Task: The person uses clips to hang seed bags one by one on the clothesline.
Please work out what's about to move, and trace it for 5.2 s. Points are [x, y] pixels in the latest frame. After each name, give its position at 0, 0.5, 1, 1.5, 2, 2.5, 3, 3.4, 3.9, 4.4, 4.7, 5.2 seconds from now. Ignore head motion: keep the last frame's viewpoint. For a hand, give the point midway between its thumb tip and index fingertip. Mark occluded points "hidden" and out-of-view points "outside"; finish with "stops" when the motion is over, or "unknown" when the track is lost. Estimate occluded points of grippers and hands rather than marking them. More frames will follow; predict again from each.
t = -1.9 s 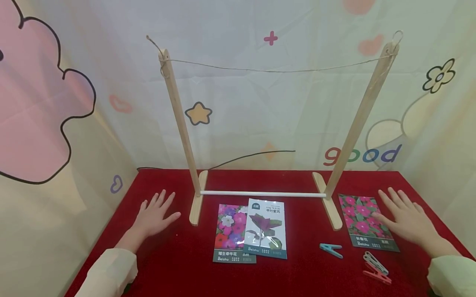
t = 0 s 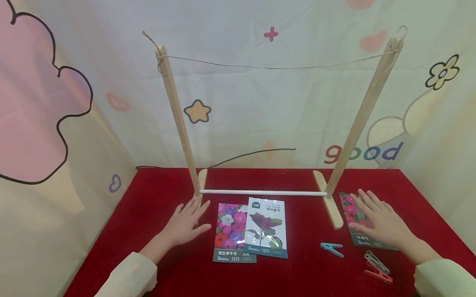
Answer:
right hand: [345, 205] [341, 208] [336, 211] [333, 214] [329, 217] [327, 223] [326, 230] [326, 234] [329, 239] [333, 244] [334, 246] [333, 240]

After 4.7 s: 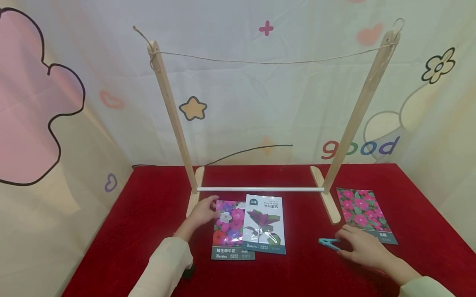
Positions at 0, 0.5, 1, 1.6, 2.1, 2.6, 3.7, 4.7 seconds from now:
multicolored petunia seed packet: [232, 229] [231, 229] [231, 229] [229, 227] [223, 223] [219, 217] [217, 201] [219, 187]
blue clothespin: [329, 243] [329, 241] [328, 238] [327, 233] [325, 224] [323, 215] [311, 188] [302, 163]
left hand: [224, 200] [222, 200] [222, 199] [219, 196] [213, 192] [210, 187] [206, 170] [206, 157]
right hand: [331, 241] [331, 235] [328, 231] [325, 225] [322, 219] [319, 211] [310, 184] [302, 161]

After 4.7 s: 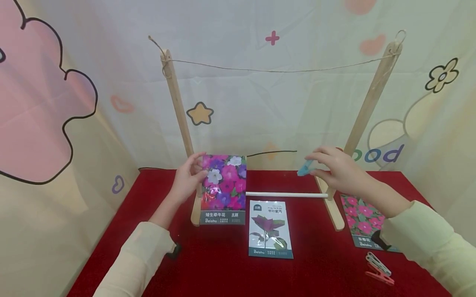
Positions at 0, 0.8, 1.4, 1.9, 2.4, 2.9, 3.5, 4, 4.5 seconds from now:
multicolored petunia seed packet: [224, 190] [219, 175] [218, 162] [217, 156] [217, 146] [216, 141] [216, 133] [216, 128] [216, 123]
blue clothespin: [306, 167] [298, 144] [292, 122] [287, 110] [278, 95] [268, 83] [257, 70] [246, 62] [239, 58]
left hand: [211, 160] [205, 147] [201, 134] [201, 127] [199, 119] [199, 113] [197, 105] [195, 100] [195, 96]
right hand: [306, 166] [299, 143] [294, 122] [289, 110] [281, 95] [271, 83] [261, 71] [250, 62] [243, 57]

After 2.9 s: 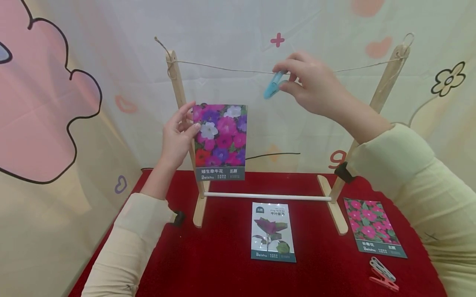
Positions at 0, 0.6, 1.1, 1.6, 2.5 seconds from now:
multicolored petunia seed packet: [220, 143] [220, 134] [220, 129] [220, 124] [221, 120]
blue clothespin: [274, 85] [263, 72] [252, 64] [244, 60] [232, 59]
left hand: [203, 114] [201, 106] [200, 102] [200, 98] [200, 94]
right hand: [277, 85] [267, 73] [256, 64] [249, 59] [235, 58]

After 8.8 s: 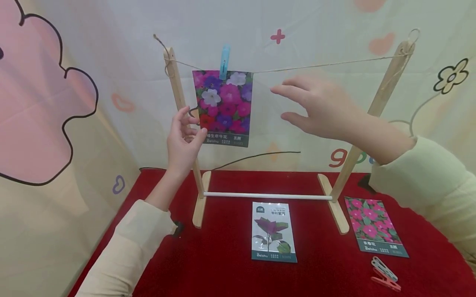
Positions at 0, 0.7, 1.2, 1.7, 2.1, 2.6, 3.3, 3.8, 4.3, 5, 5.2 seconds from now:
left hand: [203, 119] [214, 139] [221, 147] [229, 156] [233, 163] [240, 172] [248, 184] [251, 191] [253, 195] [254, 205] [254, 206]
right hand: [278, 107] [290, 133] [297, 147] [303, 159] [304, 169] [311, 181] [322, 193] [328, 202] [333, 209] [339, 217] [341, 219]

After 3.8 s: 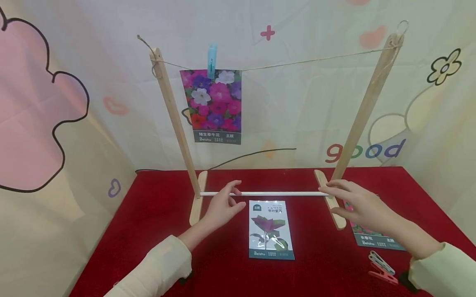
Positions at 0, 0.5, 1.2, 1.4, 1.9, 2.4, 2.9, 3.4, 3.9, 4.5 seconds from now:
left hand: [246, 189] [248, 194] [250, 204] [250, 205] [251, 206] [254, 205] [255, 204] [256, 202] [257, 203] [258, 206]
right hand: [323, 199] [328, 205] [334, 213] [337, 215] [344, 224] [348, 231] [353, 235] [356, 237] [357, 243] [363, 249]

